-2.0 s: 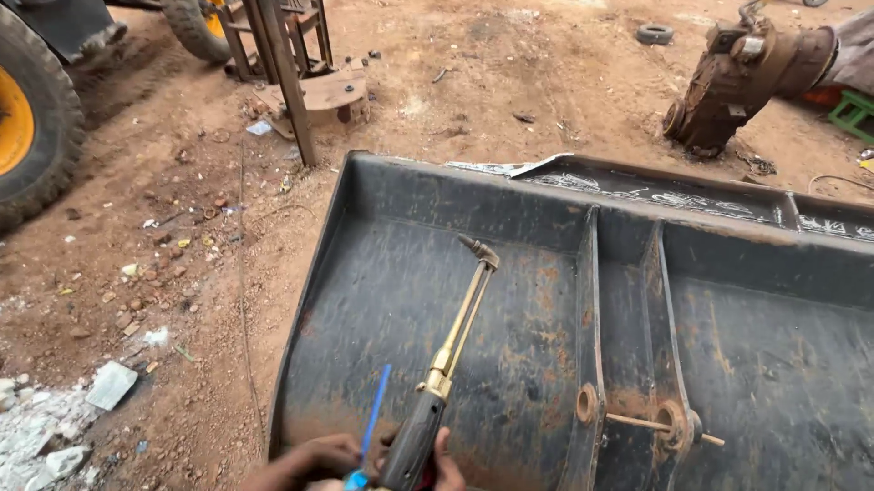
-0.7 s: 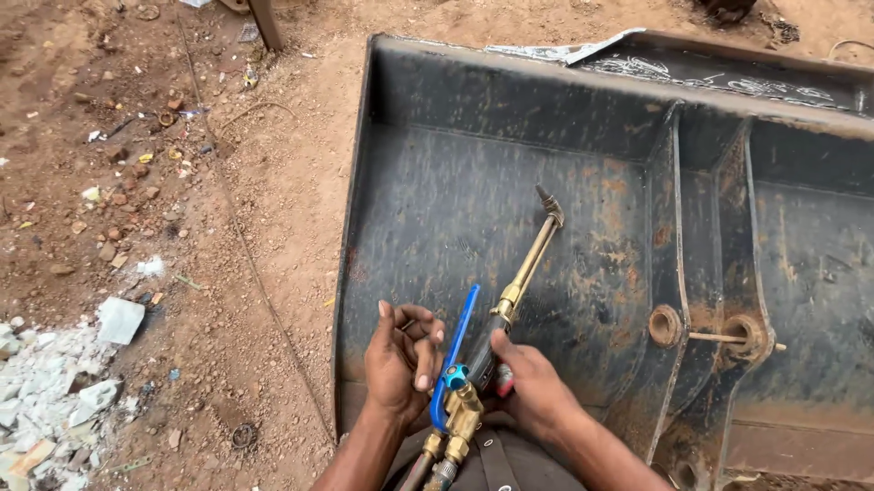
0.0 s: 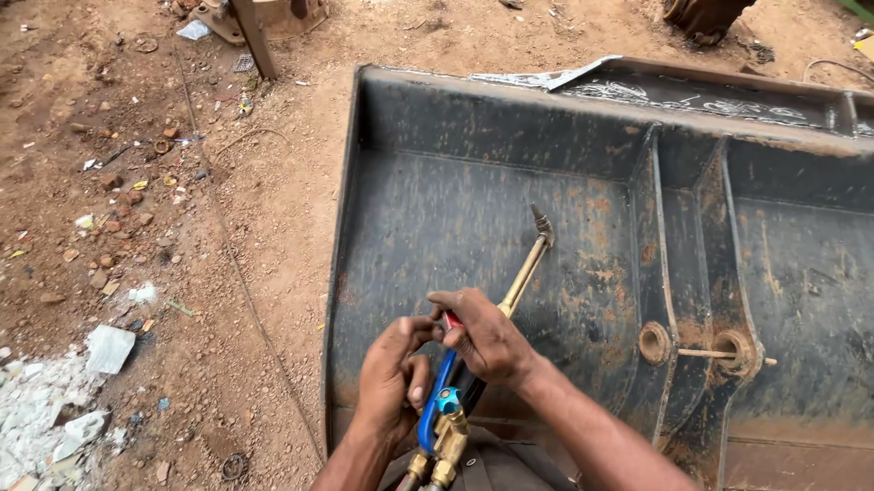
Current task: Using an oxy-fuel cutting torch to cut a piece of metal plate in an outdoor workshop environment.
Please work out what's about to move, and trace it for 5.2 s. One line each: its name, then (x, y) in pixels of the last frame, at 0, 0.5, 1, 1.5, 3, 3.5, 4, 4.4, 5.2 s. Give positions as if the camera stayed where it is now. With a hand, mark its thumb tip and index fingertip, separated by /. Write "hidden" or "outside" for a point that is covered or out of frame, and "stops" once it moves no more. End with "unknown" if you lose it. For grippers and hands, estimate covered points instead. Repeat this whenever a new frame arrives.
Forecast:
brass cutting torch with hoses: (489, 334) (496, 336) (498, 326) (502, 325) (506, 330) (503, 336) stops
wooden matchstick: hidden hidden hidden hidden (480, 338) (494, 333) (465, 280) stops
left hand: (397, 317)/(431, 321) (440, 332)/(440, 319) (436, 322)/(433, 320) (442, 320)/(441, 318) (438, 323)/(435, 306) (426, 324)/(429, 307) stops
right hand: (451, 327)/(441, 292) (446, 381)/(437, 290) (448, 351)/(460, 316) (456, 344)/(469, 325) (490, 341)/(495, 336) (499, 339)/(482, 319) (474, 344)/(474, 332) (472, 337)/(471, 323) (467, 348)/(471, 331)

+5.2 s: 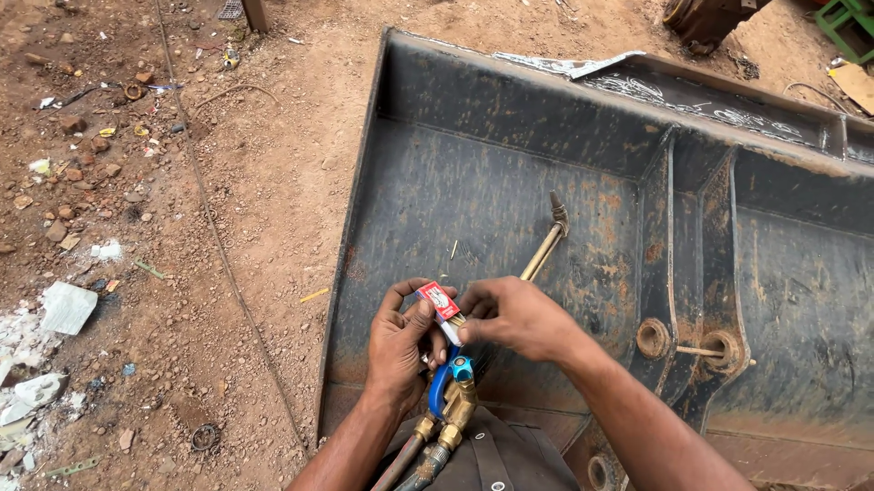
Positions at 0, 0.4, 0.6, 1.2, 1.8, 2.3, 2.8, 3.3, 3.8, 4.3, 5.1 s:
brass cutting torch with hoses: (501, 311) (502, 314) (501, 312) (498, 309) (508, 314) (500, 327) (501, 326) (501, 315) (501, 326) (489, 265) (476, 157)
red matchbox: (441, 304) (443, 306) (439, 305) (432, 289) (435, 299) (436, 320) (429, 315) (419, 309) (413, 326) (403, 272) (410, 154)
wooden matchstick: hidden hidden (459, 318) (468, 295) (478, 270) (444, 291) (493, 244) (562, 184) (551, 182) (532, 179) (532, 179)
left hand: (427, 300)/(429, 286) (430, 301)/(432, 288) (423, 299)/(428, 287) (422, 298)/(428, 279) (441, 303)/(443, 298) (449, 333)/(444, 312) (444, 326)/(439, 308) (431, 313)/(427, 306) (430, 329)/(425, 322) (426, 284)/(411, 267) (431, 148)/(424, 156)
right hand: (464, 320)/(466, 303) (465, 326)/(468, 316) (469, 313)/(467, 310) (452, 306)/(440, 300) (482, 276)/(468, 257) (451, 284)/(449, 277) (500, 238)/(500, 233) (571, 187)/(578, 185) (570, 245)/(564, 259) (484, 255)/(477, 266) (466, 151)/(465, 162)

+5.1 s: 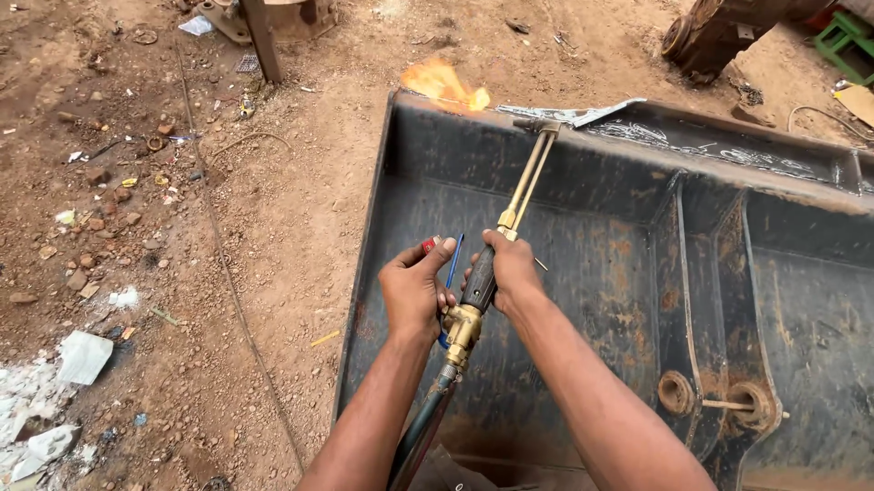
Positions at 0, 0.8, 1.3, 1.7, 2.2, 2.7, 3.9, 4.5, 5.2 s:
brass cutting torch with hoses: (497, 243) (495, 209) (499, 208) (505, 239) (548, 255) (530, 248) (495, 215) stops
left hand: (451, 243)/(445, 246) (367, 400)/(385, 415) unknown
right hand: (487, 233)/(487, 241) (495, 204)/(479, 192) (482, 222)/(474, 184) (486, 247)/(479, 224) (527, 258)/(523, 244) (514, 242)/(507, 236) (487, 219)/(466, 212) (488, 212)/(468, 205) (489, 219)/(470, 212)

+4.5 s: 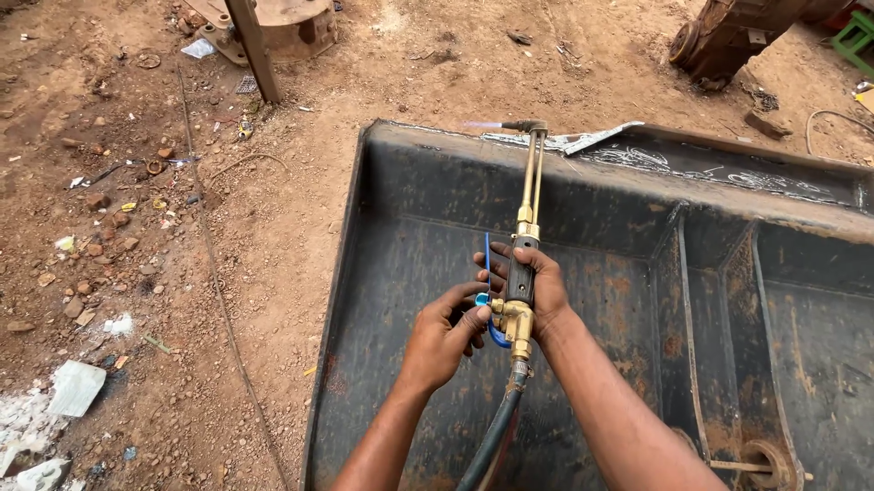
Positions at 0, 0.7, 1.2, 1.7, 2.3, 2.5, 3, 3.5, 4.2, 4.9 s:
brass cutting torch with hoses: (524, 250) (527, 252) (534, 249) (539, 244) (521, 259) (524, 263) (531, 266) stops
left hand: (479, 299)/(482, 291) (491, 305)/(491, 301) (485, 324)/(502, 339) (482, 310)/(497, 303) (501, 262)/(494, 247) (516, 273)/(514, 246) (526, 282)/(520, 249) stops
right hand: (517, 252)/(493, 244) (518, 259)/(496, 251) (523, 256)/(504, 248) (528, 259)/(511, 243) (502, 290)/(502, 267) (501, 294)/(501, 273) (508, 297)/(512, 286) stops

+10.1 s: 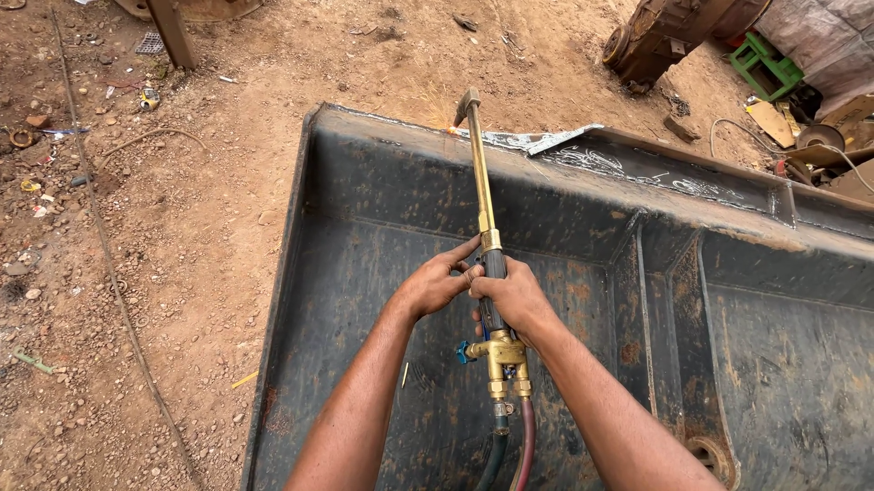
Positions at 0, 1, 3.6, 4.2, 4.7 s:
brass cutting torch with hoses: (493, 255) (497, 253) (349, 381) outside outside
right hand: (476, 290)/(477, 279) (479, 286)/(481, 275) (347, 424)/(289, 380) outside outside

